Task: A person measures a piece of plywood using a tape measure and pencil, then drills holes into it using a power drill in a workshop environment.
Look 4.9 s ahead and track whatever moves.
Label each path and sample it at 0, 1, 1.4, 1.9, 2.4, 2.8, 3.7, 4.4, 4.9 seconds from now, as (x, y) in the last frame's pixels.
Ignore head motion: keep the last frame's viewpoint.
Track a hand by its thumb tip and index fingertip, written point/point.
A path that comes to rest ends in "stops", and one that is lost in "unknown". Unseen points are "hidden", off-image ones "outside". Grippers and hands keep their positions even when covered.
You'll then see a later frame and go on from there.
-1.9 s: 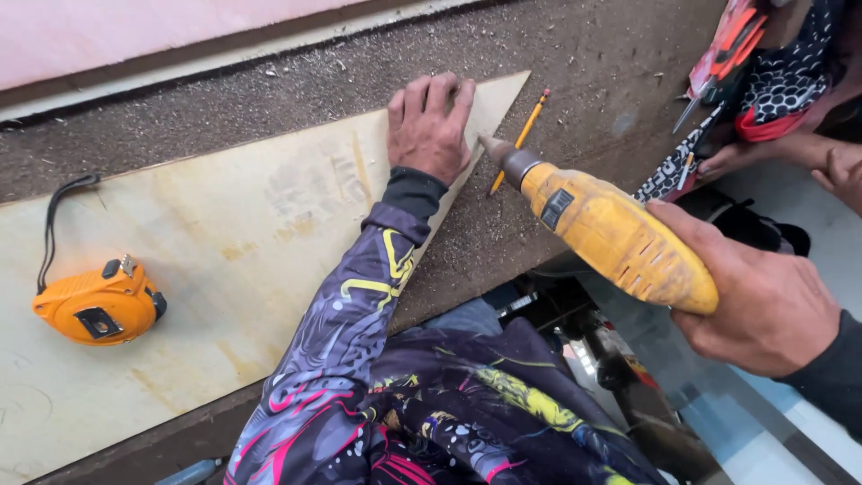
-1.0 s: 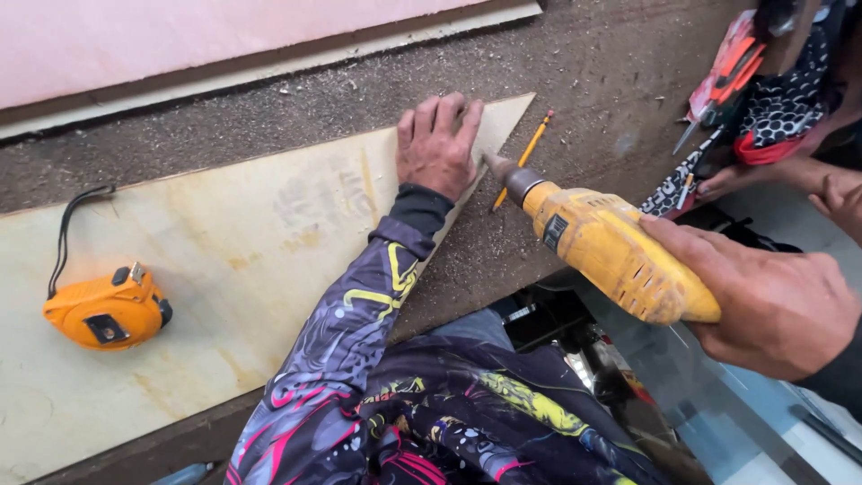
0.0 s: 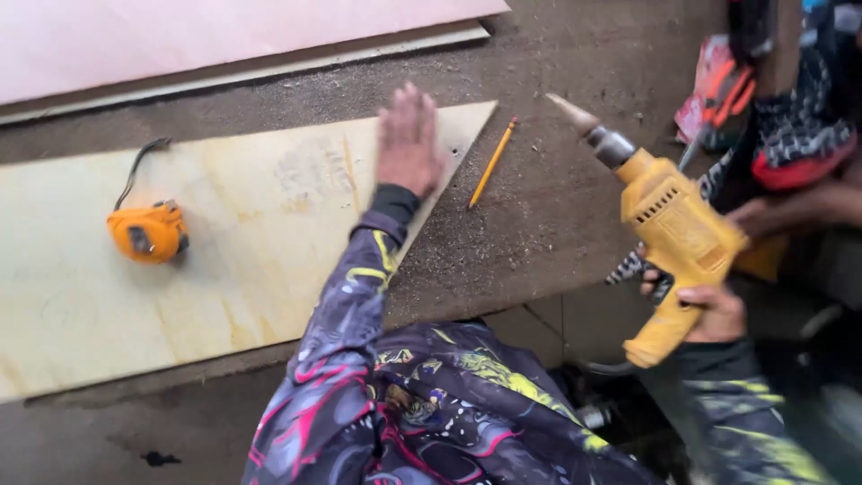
yellow power drill: (669, 218) (627, 174) (641, 192) (646, 179) stops
orange tape measure: (148, 233) (234, 175) (500, 73) (571, 192) (590, 185) stops
angled plywood panel with corner holes: (202, 249) (202, 249) (202, 249) (202, 249) (158, 255) (191, 280) outside outside outside
left hand: (451, 153)/(447, 107) (275, 184)/(212, 177) (505, 107)/(469, 61) (561, 209)/(556, 158) (346, 258)/(315, 247) (245, 279)/(227, 294) outside outside (1, 243)/outside
right hand: (692, 295)/(670, 247) (621, 227)/(643, 207) (595, 199)/(625, 161) (597, 146)/(608, 107) (364, 186)/(321, 109) (321, 136)/(348, 129) (32, 356)/outside unknown

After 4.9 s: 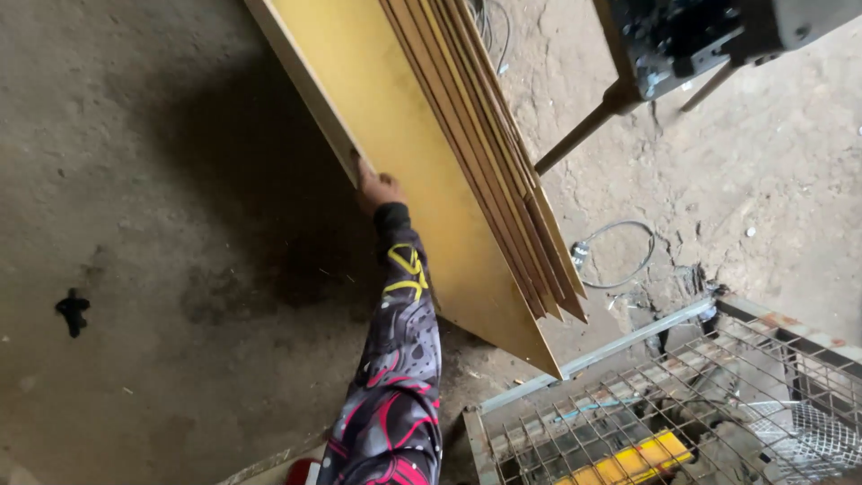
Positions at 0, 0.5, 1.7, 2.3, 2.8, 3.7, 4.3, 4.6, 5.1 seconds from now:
angled plywood panel with corner holes: (307, 88) (380, 133) outside outside outside outside hidden hidden hidden
left hand: (381, 179)/(355, 157) (446, 257)/(417, 236) outside outside outside outside outside outside outside

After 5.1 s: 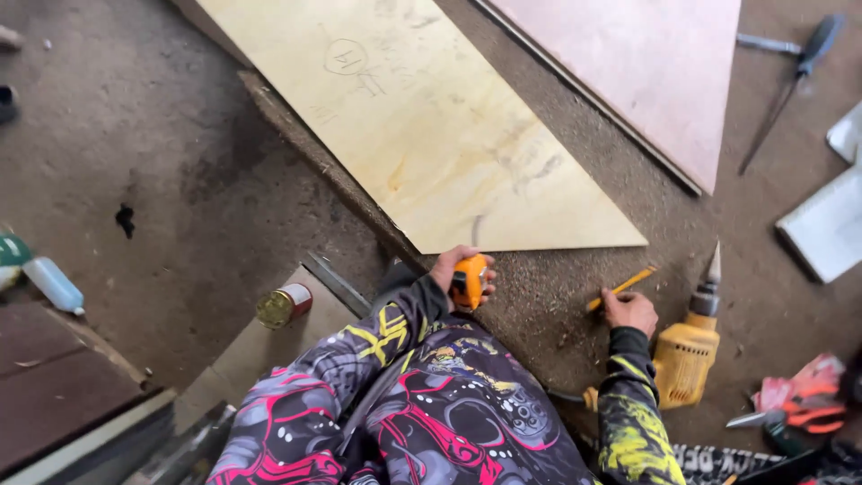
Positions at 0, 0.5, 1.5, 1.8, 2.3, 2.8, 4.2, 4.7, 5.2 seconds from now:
orange tape measure: (469, 282) (430, 279) (530, 331) (473, 294) (473, 286) (476, 289) (442, 311) (359, 288) (359, 286)
yellow pencil: (622, 287) (623, 206) (606, 292) (701, 262) (674, 257) (645, 252) (674, 251) (541, 255) (521, 248)
angled plywood panel marked 14: (411, 115) (394, 106) (438, 156) stops
left hand: (478, 250)/(495, 261) (427, 245)/(423, 243) (560, 313)/(553, 327) (524, 272)/(508, 286) (514, 246)/(484, 255) (512, 248)/(485, 256) (492, 278)/(486, 281) (403, 254)/(386, 271) (397, 257)/(408, 264)
right hand: (604, 292)/(616, 298) (599, 232)/(629, 216) (572, 313)/(585, 315) (657, 261)/(667, 265) (660, 246)/(651, 249) (597, 253)/(601, 248) (619, 236)/(624, 237) (498, 244)/(503, 240) (476, 243)/(481, 238)

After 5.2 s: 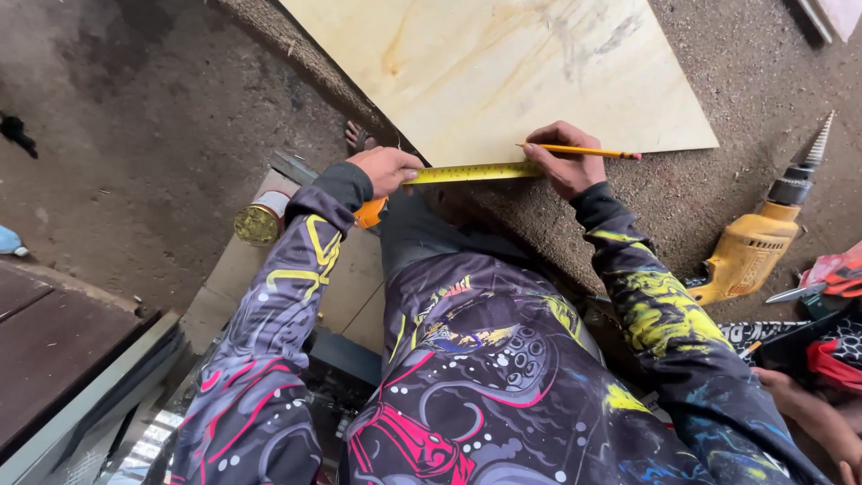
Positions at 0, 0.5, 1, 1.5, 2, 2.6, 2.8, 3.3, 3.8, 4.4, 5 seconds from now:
orange tape measure: (369, 212) (370, 212) (368, 211) (369, 210) (370, 210) (410, 199) (528, 199) (598, 238) (524, 147) (602, 71) outside
yellow pencil: (582, 150) (585, 154) (566, 155) (565, 154) (567, 153) (664, 183) (691, 211) (669, 219) (591, 143) (661, 170) (649, 159)
left hand: (413, 173)/(427, 178) (414, 173)/(429, 180) (412, 173)/(426, 184) (413, 172)/(425, 183) (414, 171)/(427, 180) (458, 147)/(473, 140) (596, 163)/(597, 129) (720, 215)/(663, 205) (644, 173)/(590, 143) (663, 156)/(620, 118) (660, 85)/(638, 53)
right hand: (521, 146)/(526, 138) (528, 151)/(532, 140) (512, 163)/(514, 155) (511, 163)/(512, 158) (511, 162)/(512, 156) (677, 203)/(660, 210) (690, 241)/(679, 239) (650, 228)/(669, 213) (538, 156)/(549, 151) (634, 150)/(631, 155) (628, 151)/(621, 157)

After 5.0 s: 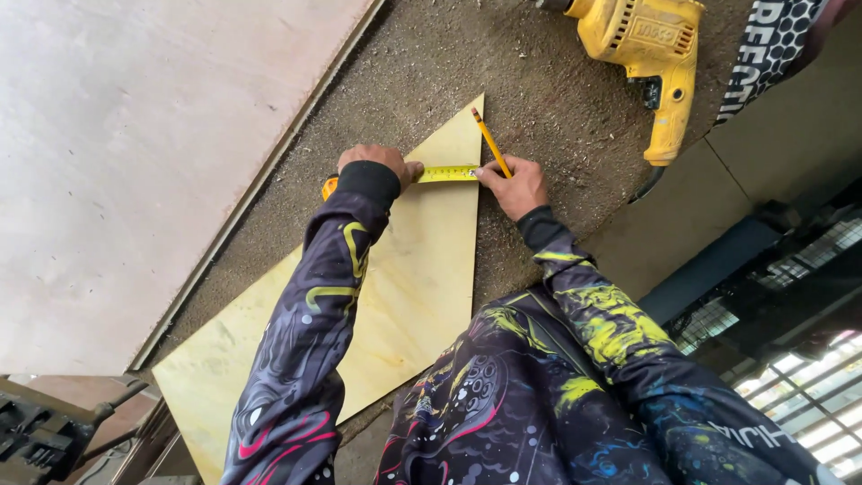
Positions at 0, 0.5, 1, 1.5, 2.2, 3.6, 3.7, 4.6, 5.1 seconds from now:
orange tape measure: (333, 189) (330, 183) (328, 183) (330, 185) (377, 281) (351, 312) stops
yellow pencil: (492, 144) (523, 176) (525, 163) (526, 166) (541, 162) (576, 396) (530, 334) (507, 299) (504, 303)
left hand: (422, 165)/(395, 173) (421, 164)/(391, 172) (420, 163)/(390, 172) (424, 175)/(389, 178) (425, 248)/(394, 262) (422, 299)/(395, 306) stops
right hand: (480, 174)/(486, 172) (477, 160)/(479, 158) (483, 162)/(485, 158) (483, 162)/(485, 158) (492, 158)/(498, 158) (578, 410)/(543, 411) (498, 308)/(485, 307) (468, 296)/(470, 291) (467, 297)/(470, 292)

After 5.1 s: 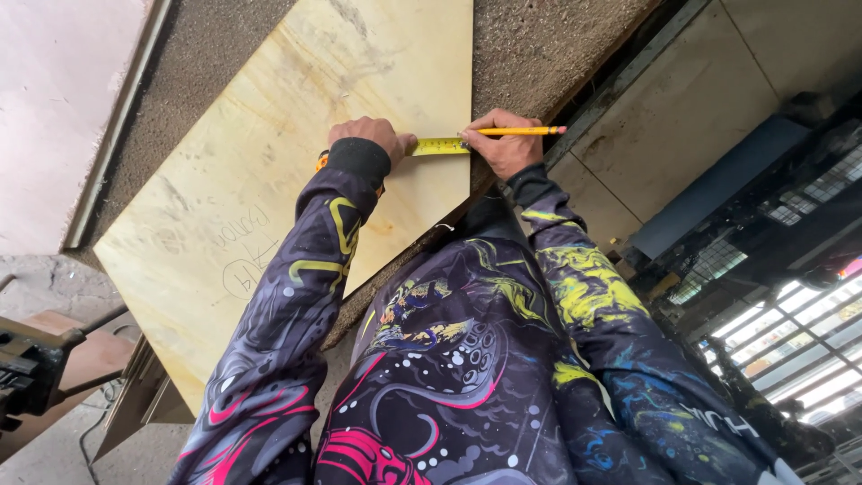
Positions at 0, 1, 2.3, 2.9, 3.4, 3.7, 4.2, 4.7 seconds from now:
orange tape measure: (325, 162) (267, 121) stops
yellow pencil: (515, 131) outside stops
left hand: (417, 136)/(386, 152) outside outside outside outside outside outside outside
right hand: (468, 131)/(471, 124) outside outside outside outside outside outside outside

